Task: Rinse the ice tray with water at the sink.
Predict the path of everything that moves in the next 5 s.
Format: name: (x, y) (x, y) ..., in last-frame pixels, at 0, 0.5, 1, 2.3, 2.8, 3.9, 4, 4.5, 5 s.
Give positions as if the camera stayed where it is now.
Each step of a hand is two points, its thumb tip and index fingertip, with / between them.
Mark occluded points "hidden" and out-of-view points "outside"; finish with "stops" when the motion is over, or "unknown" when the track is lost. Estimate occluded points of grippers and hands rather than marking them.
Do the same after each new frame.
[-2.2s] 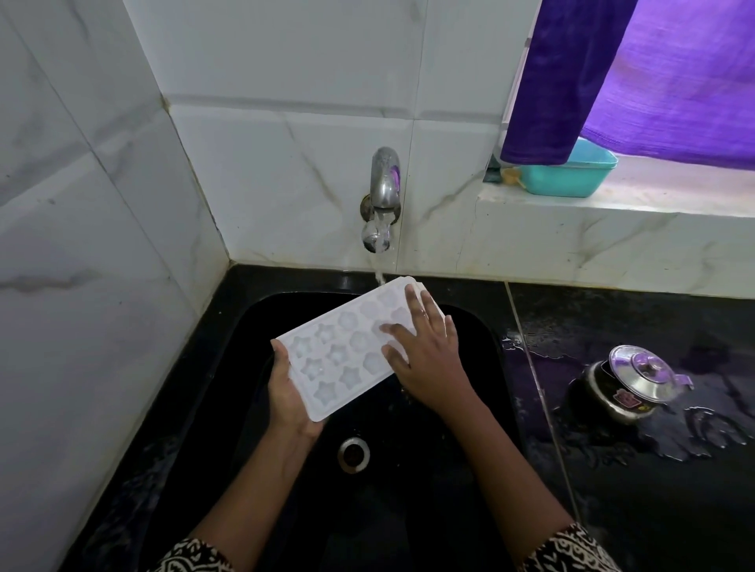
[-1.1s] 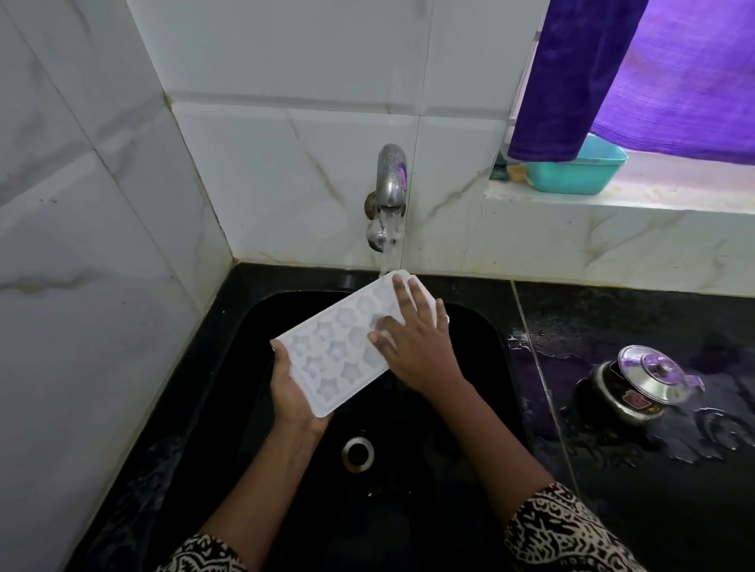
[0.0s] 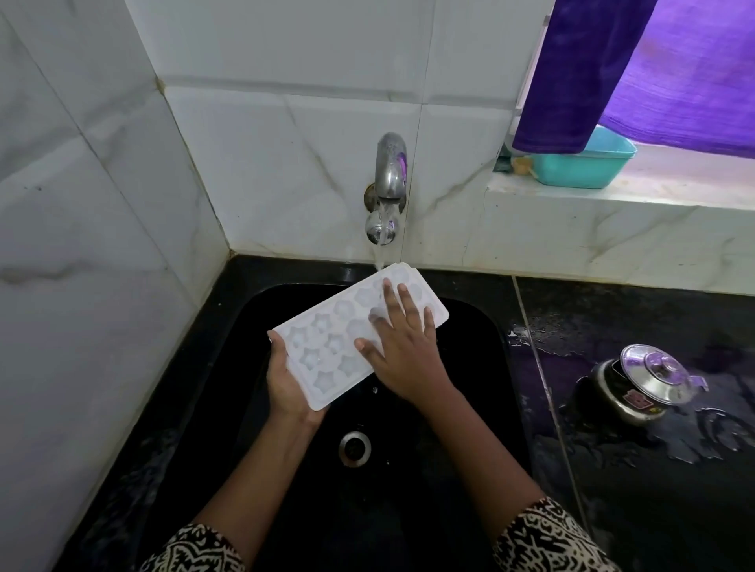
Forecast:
white plastic ice tray: (359, 334) (362, 332) (359, 329) (347, 321) (351, 320) (348, 322) (349, 323) (349, 321) (357, 323)
left hand: (276, 326)/(336, 313) (281, 325)/(337, 313) (274, 320)/(329, 310) (261, 320)/(315, 305) (265, 318)/(320, 306) (262, 321)/(315, 308) (265, 322)/(317, 310) (264, 319)/(316, 306) (272, 318)/(326, 307)
right hand: (358, 336)/(370, 319) (364, 322)/(376, 319) (365, 324)/(374, 314) (369, 336)/(376, 328) (362, 332)/(375, 324) (371, 336)/(380, 328) (371, 329)/(383, 328) (360, 340)/(375, 327) (369, 326)/(385, 330)

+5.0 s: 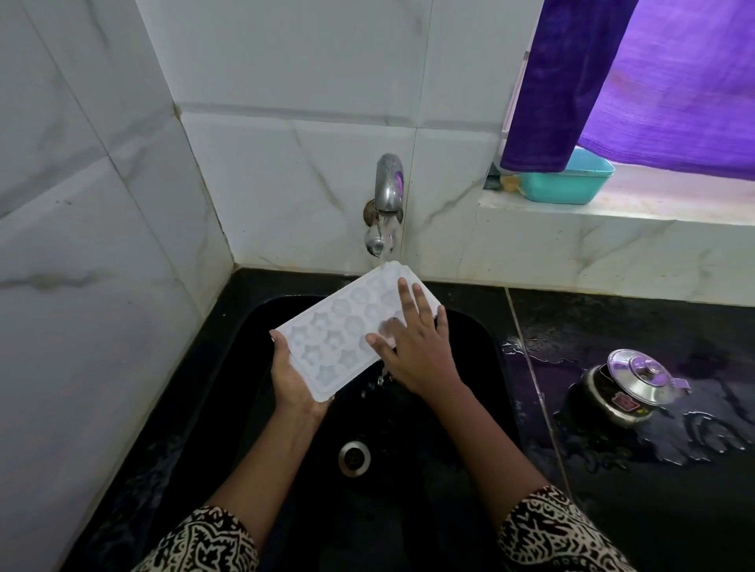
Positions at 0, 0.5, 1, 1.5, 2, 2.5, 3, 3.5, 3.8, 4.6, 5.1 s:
white plastic ice tray: (357, 330) (359, 331) (380, 338) (393, 337) (386, 338) (394, 340) (389, 334) (397, 335) (401, 332) (397, 333) (391, 333)
left hand: (277, 325)/(327, 316) (278, 323)/(330, 311) (301, 327)/(352, 320) (313, 322)/(369, 316) (306, 323)/(361, 318) (315, 324)/(368, 321) (311, 317)/(366, 314) (318, 319)/(377, 316) (320, 316)/(377, 312) (315, 320)/(373, 312) (313, 320)/(368, 313)
right hand: (369, 332)/(384, 338) (378, 333)/(387, 339) (388, 325)/(390, 317) (366, 318)/(378, 316) (359, 329)/(369, 319) (365, 318)/(376, 319) (364, 320)/(370, 314) (371, 316)/(382, 312) (378, 318)/(384, 308) (361, 325)/(372, 313) (369, 312)/(376, 310)

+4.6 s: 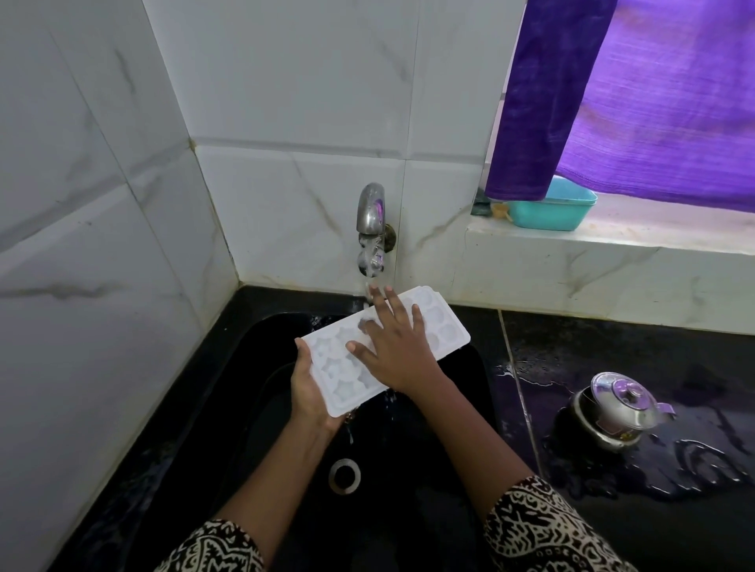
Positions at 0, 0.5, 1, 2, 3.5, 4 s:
white plastic ice tray: (382, 349) (378, 349) (378, 341) (370, 344) stops
left hand: (304, 334)/(361, 329) (303, 334)/(357, 329) (302, 330)/(351, 326) (293, 331)/(346, 327) stops
right hand: (348, 340)/(361, 329) (355, 329)/(365, 327) (373, 346)/(370, 339) (362, 346)/(368, 344) (346, 347)/(357, 339) (355, 339)/(362, 339)

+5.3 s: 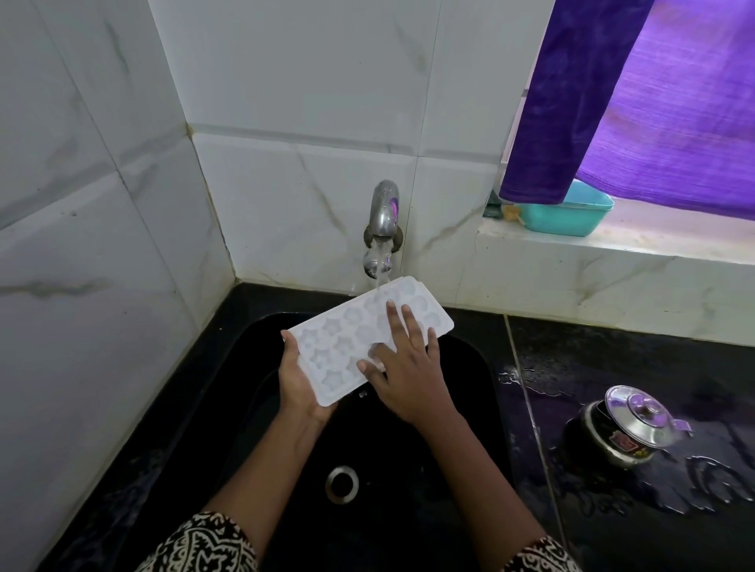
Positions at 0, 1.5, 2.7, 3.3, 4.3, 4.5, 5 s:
white plastic ice tray: (367, 339) (357, 348) (364, 355) (406, 354) (406, 355) (412, 355) (405, 358)
left hand: (288, 329)/(339, 323) (281, 339)/(332, 333) (287, 347)/(337, 340) (329, 339)/(383, 334) stops
right hand: (361, 359)/(369, 358) (358, 378)/(365, 365) (376, 375)/(378, 372) (359, 351)/(363, 339) stops

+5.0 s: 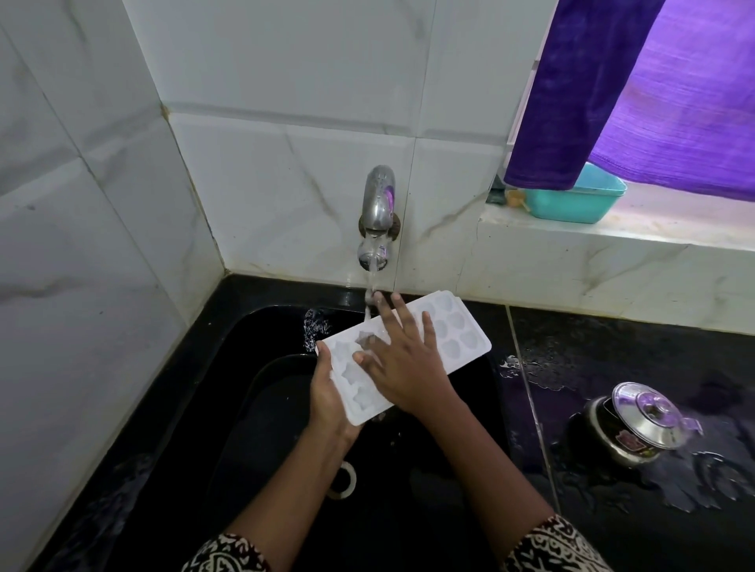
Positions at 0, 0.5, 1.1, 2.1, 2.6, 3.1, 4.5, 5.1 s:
white plastic ice tray: (403, 355) (405, 356) (407, 357) (406, 350) (396, 341) stops
left hand: (324, 339)/(375, 334) (325, 341)/(376, 337) (327, 341)/(380, 338) (327, 334)/(380, 331) (316, 329)/(373, 328) stops
right hand: (355, 350)/(361, 338) (349, 348)/(360, 343) (353, 344)/(365, 341) (348, 346)/(361, 336) (368, 358)/(370, 352) (346, 359)/(354, 346) stops

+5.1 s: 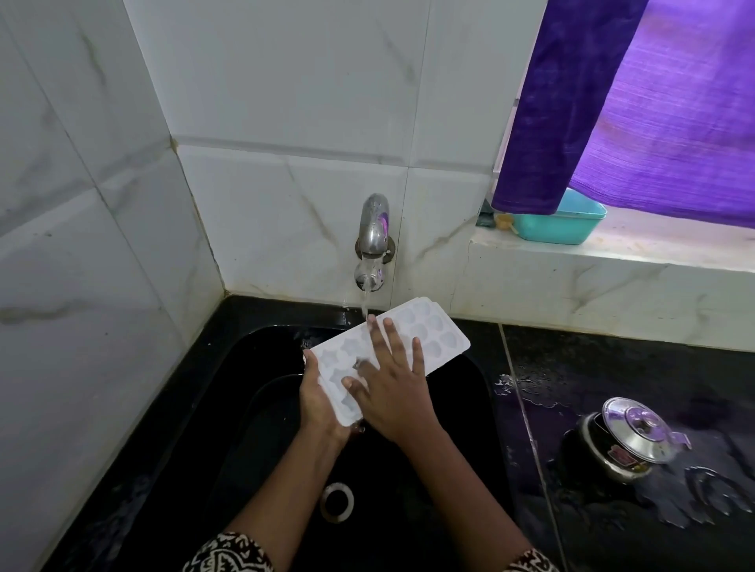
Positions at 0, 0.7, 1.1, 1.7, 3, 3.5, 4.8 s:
white plastic ice tray: (387, 359) (379, 350) (380, 346) (382, 350) (380, 352) (376, 347) (418, 357)
left hand: (310, 347)/(366, 343) (303, 341)/(351, 337) (303, 337)/(356, 334) (306, 340)/(360, 336) (304, 338)/(357, 335) (302, 337)/(352, 335) (330, 338)/(390, 336)
right hand: (342, 374)/(354, 366) (389, 377)/(384, 365) (360, 381)/(362, 376) (354, 380)/(366, 380) (358, 385)/(362, 379) (347, 379)/(358, 373) (353, 355)/(361, 352)

